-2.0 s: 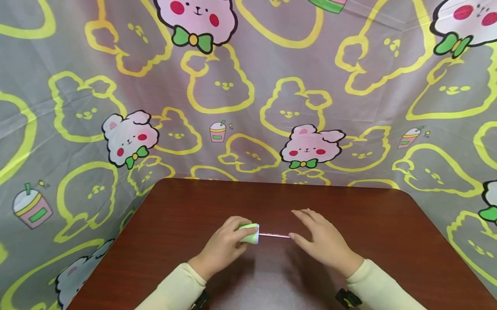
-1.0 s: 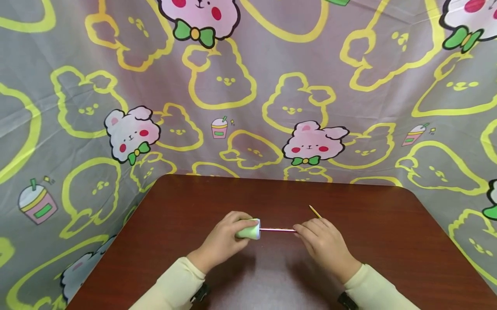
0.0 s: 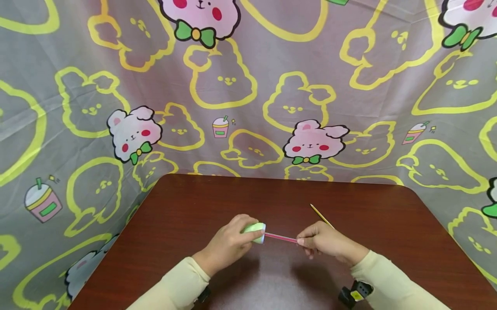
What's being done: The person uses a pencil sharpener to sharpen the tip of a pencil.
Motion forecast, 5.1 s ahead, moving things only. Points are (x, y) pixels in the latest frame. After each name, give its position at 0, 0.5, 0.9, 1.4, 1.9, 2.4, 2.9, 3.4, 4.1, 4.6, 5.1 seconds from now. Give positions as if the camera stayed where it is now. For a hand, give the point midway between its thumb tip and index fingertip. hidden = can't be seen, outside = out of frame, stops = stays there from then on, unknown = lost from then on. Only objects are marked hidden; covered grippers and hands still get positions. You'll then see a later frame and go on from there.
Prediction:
pink striped pencil: (283, 238) (283, 233) (281, 228) (281, 230) (281, 233) (281, 232) (280, 230) (278, 228) (280, 232) stops
right hand: (298, 246) (293, 233) (294, 230) (298, 232) (295, 239) (294, 231) (297, 225) (295, 230) (296, 232) (296, 242) (293, 226)

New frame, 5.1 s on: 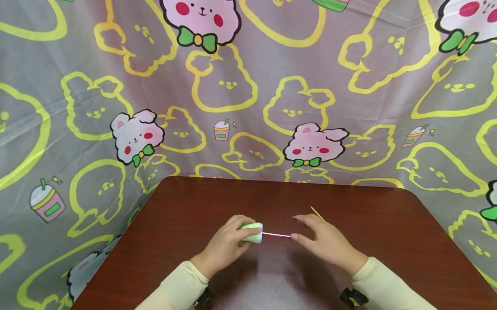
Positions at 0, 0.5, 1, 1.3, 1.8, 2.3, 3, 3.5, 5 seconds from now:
right hand: (293, 228) (294, 229) (294, 233) (296, 234) (296, 245) (291, 232) (298, 229) (299, 234) (293, 231)

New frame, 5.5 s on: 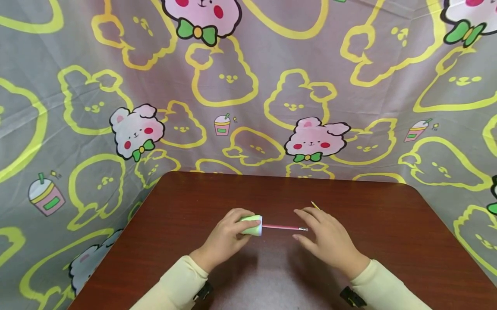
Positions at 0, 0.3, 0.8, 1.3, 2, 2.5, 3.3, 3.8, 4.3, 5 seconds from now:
right hand: (294, 224) (296, 225) (296, 228) (294, 242) (295, 221) (297, 220) (296, 228) (291, 240) (290, 229) (294, 220)

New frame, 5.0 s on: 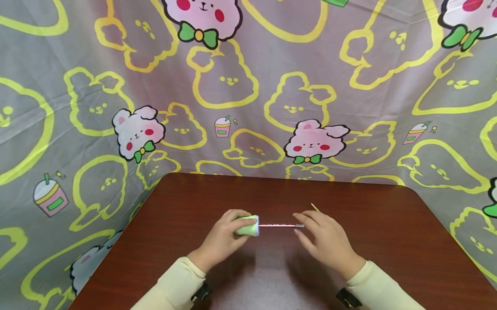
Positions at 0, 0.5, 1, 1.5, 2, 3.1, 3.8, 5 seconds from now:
right hand: (294, 222) (294, 229) (292, 241) (291, 240) (290, 224) (291, 234) stops

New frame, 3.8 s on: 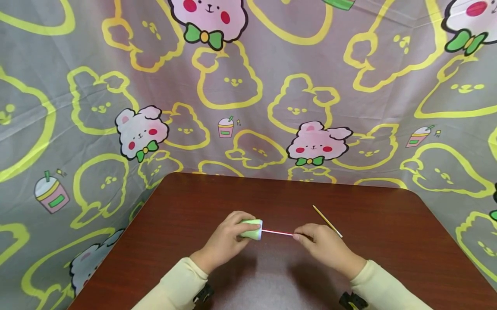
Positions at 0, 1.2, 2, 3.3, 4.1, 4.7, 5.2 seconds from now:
light green pencil sharpener: (252, 229) (252, 230) (253, 228) (242, 220) (244, 221) (246, 223) (247, 224)
pink striped pencil: (280, 232) (280, 232) (282, 230) (289, 223) (293, 221) stops
left hand: (255, 233) (256, 233) (258, 232) (246, 224) (248, 225) (249, 226) (251, 227)
right hand: (293, 237) (294, 233) (295, 231) (307, 229) (309, 232) stops

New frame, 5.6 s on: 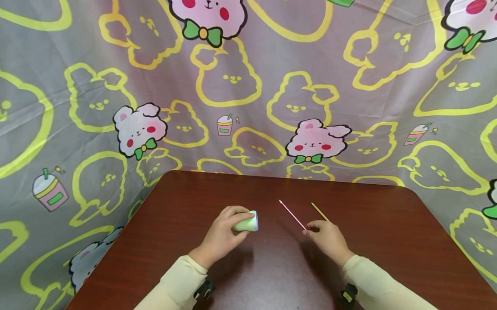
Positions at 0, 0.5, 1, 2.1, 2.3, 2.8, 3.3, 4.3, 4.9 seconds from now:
pink striped pencil: (294, 216) (293, 213) (290, 215) (282, 221) stops
right hand: (305, 231) (301, 229) (297, 230) (291, 235) (291, 235) (289, 237) (289, 238) (288, 238) (290, 233)

